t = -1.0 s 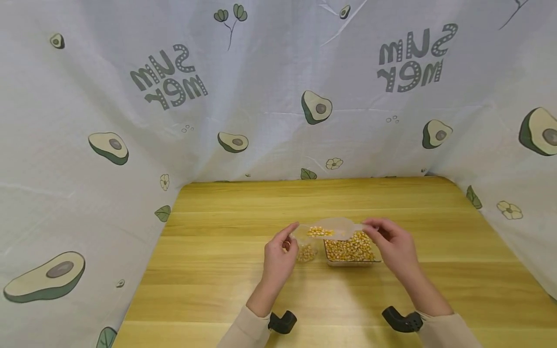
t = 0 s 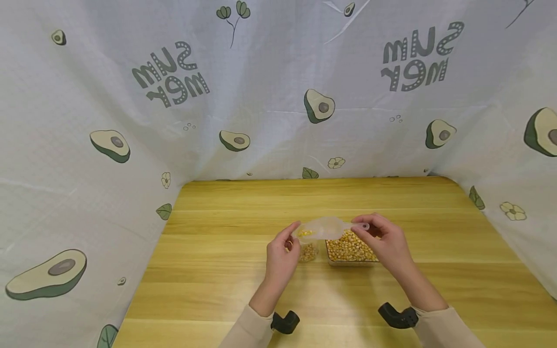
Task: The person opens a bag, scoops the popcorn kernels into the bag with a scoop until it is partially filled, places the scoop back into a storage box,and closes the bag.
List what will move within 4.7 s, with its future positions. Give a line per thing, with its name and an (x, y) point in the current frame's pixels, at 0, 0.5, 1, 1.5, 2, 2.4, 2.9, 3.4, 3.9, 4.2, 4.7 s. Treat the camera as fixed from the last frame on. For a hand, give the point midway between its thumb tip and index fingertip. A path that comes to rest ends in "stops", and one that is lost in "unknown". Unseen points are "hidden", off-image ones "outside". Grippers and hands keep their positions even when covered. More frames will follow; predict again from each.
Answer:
translucent plastic scoop: (327, 228) (329, 230) (340, 228) (365, 229) (368, 236) (372, 243) (376, 248) (371, 248) (363, 248) stops
small clear plastic bag: (306, 247) (306, 247) (307, 243) (315, 236) (309, 243) stops
left hand: (309, 232) (310, 231) (311, 230) (320, 228) (310, 228) (306, 230) stops
right hand: (365, 228) (367, 229) (382, 230) (407, 234) (409, 241) (412, 245) (416, 244) (407, 249) (395, 252) stops

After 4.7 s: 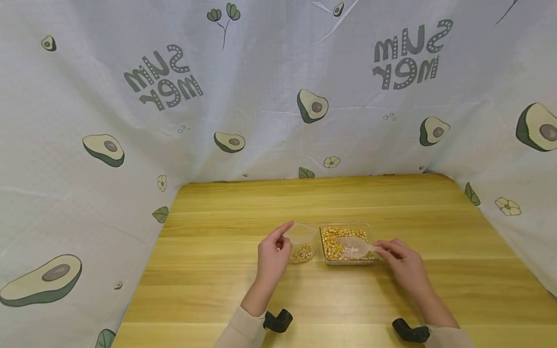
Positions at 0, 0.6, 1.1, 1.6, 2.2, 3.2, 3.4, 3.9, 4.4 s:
translucent plastic scoop: (355, 247) (356, 248) (355, 247) (356, 246) (356, 245) (343, 234) (337, 233) (327, 231) (321, 233)
right hand: (388, 249) (390, 251) (391, 250) (393, 249) (394, 248) (383, 236) (378, 235) (369, 232) (363, 234)

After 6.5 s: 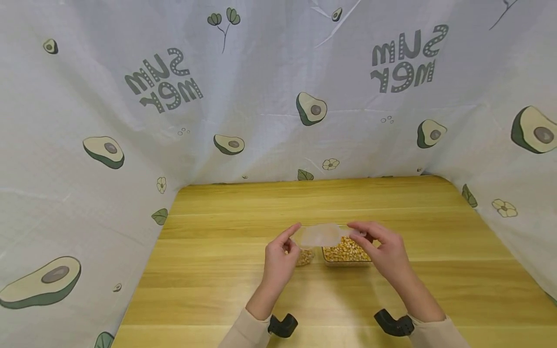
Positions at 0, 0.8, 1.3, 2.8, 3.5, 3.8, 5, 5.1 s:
translucent plastic scoop: (323, 235) (359, 233) (359, 238) (361, 242) (372, 244) (368, 246) (354, 248) (354, 248)
small clear plastic bag: (305, 251) (309, 239) (310, 250) (305, 242) (298, 243) stops
right hand: (362, 234) (402, 239) (399, 243) (399, 246) (408, 244) (401, 247) (383, 255) (383, 254)

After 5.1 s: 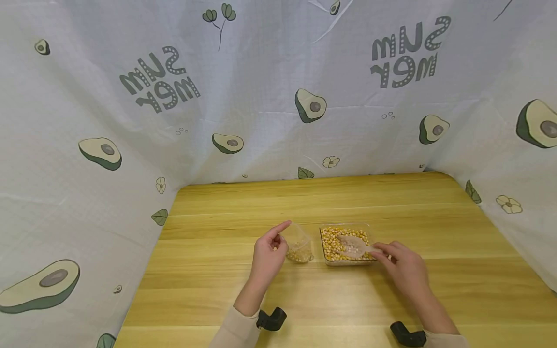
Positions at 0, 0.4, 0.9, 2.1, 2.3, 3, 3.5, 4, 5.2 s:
translucent plastic scoop: (355, 246) (355, 247) (354, 246) (357, 245) (356, 245) (354, 239) (352, 236) (341, 229) (317, 228)
right hand: (384, 253) (385, 252) (385, 251) (392, 251) (393, 251) (391, 246) (390, 241) (379, 234) (354, 228)

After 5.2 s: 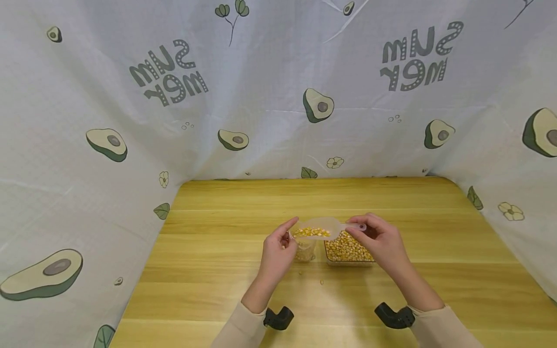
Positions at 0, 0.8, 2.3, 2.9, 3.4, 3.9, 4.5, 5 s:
translucent plastic scoop: (322, 228) (322, 228) (330, 230) (352, 236) (364, 240) (371, 243) (374, 241) (368, 241)
right hand: (359, 229) (361, 226) (370, 236) (391, 240) (402, 244) (409, 247) (410, 246) (399, 248)

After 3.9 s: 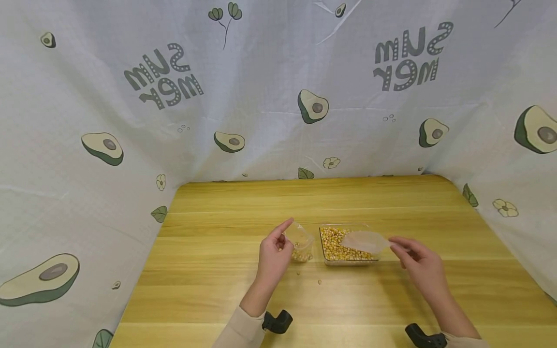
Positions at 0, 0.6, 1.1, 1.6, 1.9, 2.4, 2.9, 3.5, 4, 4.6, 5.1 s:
translucent plastic scoop: (367, 242) (370, 240) (364, 240) (358, 240) stops
right hand: (405, 245) (406, 244) (395, 246) (389, 246) (385, 246) (383, 247) (382, 245) (384, 245) (389, 246) stops

